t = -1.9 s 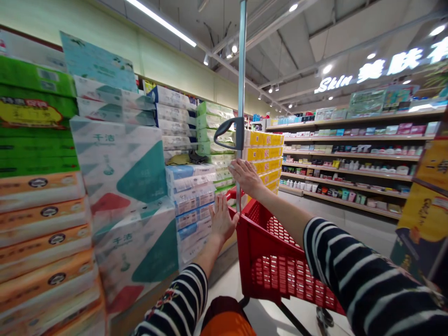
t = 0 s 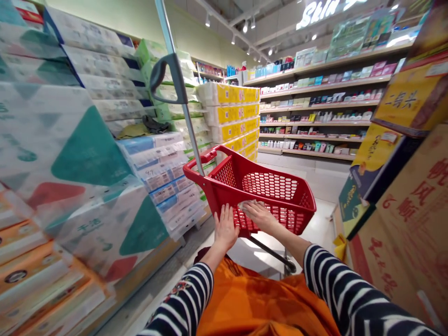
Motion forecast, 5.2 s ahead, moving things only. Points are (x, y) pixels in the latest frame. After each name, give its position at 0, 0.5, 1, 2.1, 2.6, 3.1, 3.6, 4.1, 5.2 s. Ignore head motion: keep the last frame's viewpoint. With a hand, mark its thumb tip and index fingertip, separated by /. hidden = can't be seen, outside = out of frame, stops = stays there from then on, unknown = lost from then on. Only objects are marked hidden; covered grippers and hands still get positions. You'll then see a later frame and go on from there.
small white cleaning cloth: (245, 205) (260, 199) (274, 210) (273, 225) (261, 207) (247, 196) (237, 197) (233, 207) (209, 192)
left hand: (236, 225)/(232, 207) (254, 225)/(252, 206) (261, 231)/(261, 211) (265, 231)/(264, 211) (255, 223)/(254, 205) (240, 216)/(237, 200) (232, 217)/(230, 201) (225, 217)/(222, 201) (205, 212)/(200, 195)
right hand: (250, 214)/(241, 210) (266, 210)/(257, 204) (280, 221)/(272, 212) (275, 232)/(267, 222) (263, 218)/(255, 211) (251, 206)/(242, 199) (242, 209)/(233, 202) (237, 217)/(228, 212) (210, 203)/(204, 198)

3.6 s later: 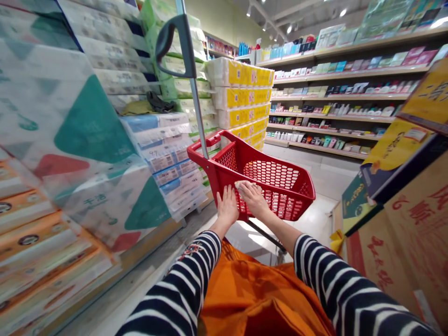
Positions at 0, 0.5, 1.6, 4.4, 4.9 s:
red shopping cart: (255, 179) (255, 179) (253, 180) (277, 183) (283, 182)
small white cleaning cloth: (241, 186) (236, 196) (213, 178) (267, 182) (247, 175)
left hand: (235, 205)/(233, 189) (227, 204)/(225, 189) (208, 198)/(203, 181) (226, 167)/(225, 160) (239, 170)/(237, 166)
right hand: (246, 198)/(237, 191) (240, 206)/(231, 200) (213, 189)/(207, 184) (270, 185)/(266, 171) (250, 179)/(246, 164)

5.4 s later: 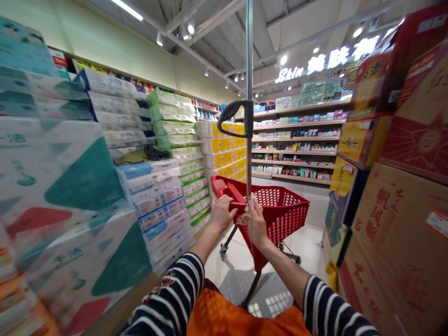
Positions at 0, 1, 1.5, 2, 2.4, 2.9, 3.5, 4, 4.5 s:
red shopping cart: (265, 212) (264, 217) (256, 210) (255, 212) (257, 212) (260, 214) (263, 213) (262, 214) (256, 215)
small white cleaning cloth: (246, 214) (255, 210) (279, 209) (267, 205) (258, 202) (256, 195) (261, 199) (260, 200) (256, 197)
left hand: (234, 208)/(233, 199) (252, 207)/(248, 204) (253, 206)/(248, 194) (248, 211)/(246, 195) (250, 212)/(248, 196) (239, 213)/(237, 195) (230, 210)/(227, 195) (224, 208)/(226, 194) (222, 210)/(221, 195)
right hand: (250, 215)/(247, 201) (262, 212)/(250, 199) (286, 211)/(274, 202) unknown

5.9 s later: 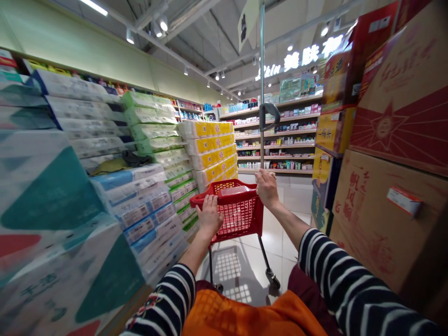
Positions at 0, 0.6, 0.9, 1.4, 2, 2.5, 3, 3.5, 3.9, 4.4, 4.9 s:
small white cleaning cloth: (262, 175) (246, 185) (246, 187) (253, 184) (243, 185) (238, 185) (233, 187) (218, 193) (239, 187) (238, 193) (253, 189)
left hand: (219, 213)/(217, 196) (226, 210)/(224, 194) (225, 210)/(223, 194) (223, 212)/(222, 194) (213, 211)/(209, 195) (216, 213)/(213, 195) (215, 214)/(212, 196) (210, 214)/(207, 198) (214, 214)/(211, 197) (222, 212)/(217, 199) (247, 214)/(242, 197)
right hand: (256, 184)/(250, 177) (244, 189)/(241, 184) (245, 189)/(243, 184) (249, 186)/(247, 180) (239, 188)/(237, 181) (233, 191)/(231, 183) (233, 193)/(229, 185) (217, 201)/(212, 196) (236, 191)/(233, 184) (240, 197)/(233, 189) (254, 191)/(248, 186)

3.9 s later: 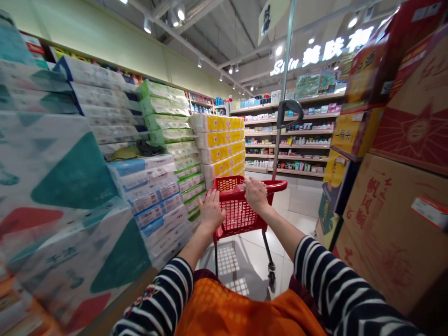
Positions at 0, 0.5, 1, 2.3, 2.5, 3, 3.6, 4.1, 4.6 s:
red shopping cart: (240, 203) (244, 205) (248, 202) (247, 206) (246, 206) (247, 211) (244, 211) (240, 211) (235, 211)
small white cleaning cloth: (248, 184) (247, 189) (262, 186) (275, 193) (280, 193) (294, 188) (284, 193) (277, 193) (255, 226)
left hand: (222, 207)/(219, 191) (229, 207)/(226, 193) (255, 211)/(250, 194) (273, 220)/(263, 198) (273, 220)/(265, 199) (265, 224)/(259, 202) (262, 226)/(256, 205) (258, 227)/(256, 204) (245, 229)/(244, 207)
right hand: (245, 187)/(242, 180) (248, 193)/(242, 185) (264, 189)/(258, 183) (276, 195)/(271, 192) (281, 194)/(275, 192) (295, 191)/(289, 188) (280, 197)/(277, 191) (278, 198)/(274, 193) (259, 233)/(251, 229)

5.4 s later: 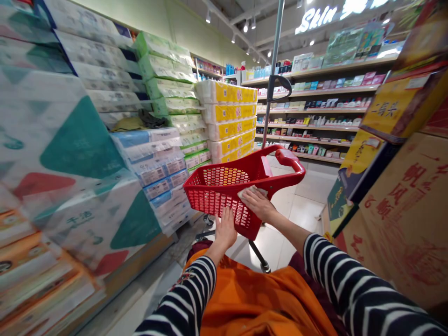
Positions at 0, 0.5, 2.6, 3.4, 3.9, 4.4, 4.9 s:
small white cleaning cloth: (246, 194) (235, 197) (195, 211) (194, 201) (192, 203) (193, 188) (203, 196)
left hand: (234, 229)/(233, 210) (229, 229)/(228, 208) (188, 225)/(184, 210) (199, 208)/(198, 207) (194, 207)/(200, 205) (195, 205)/(193, 200) (198, 219)/(198, 206)
right hand: (250, 207)/(241, 203) (240, 209)/(230, 205) (196, 217)/(191, 217) (201, 208)/(190, 201) (197, 217)/(188, 207) (199, 198)/(190, 195) (208, 207)/(200, 204)

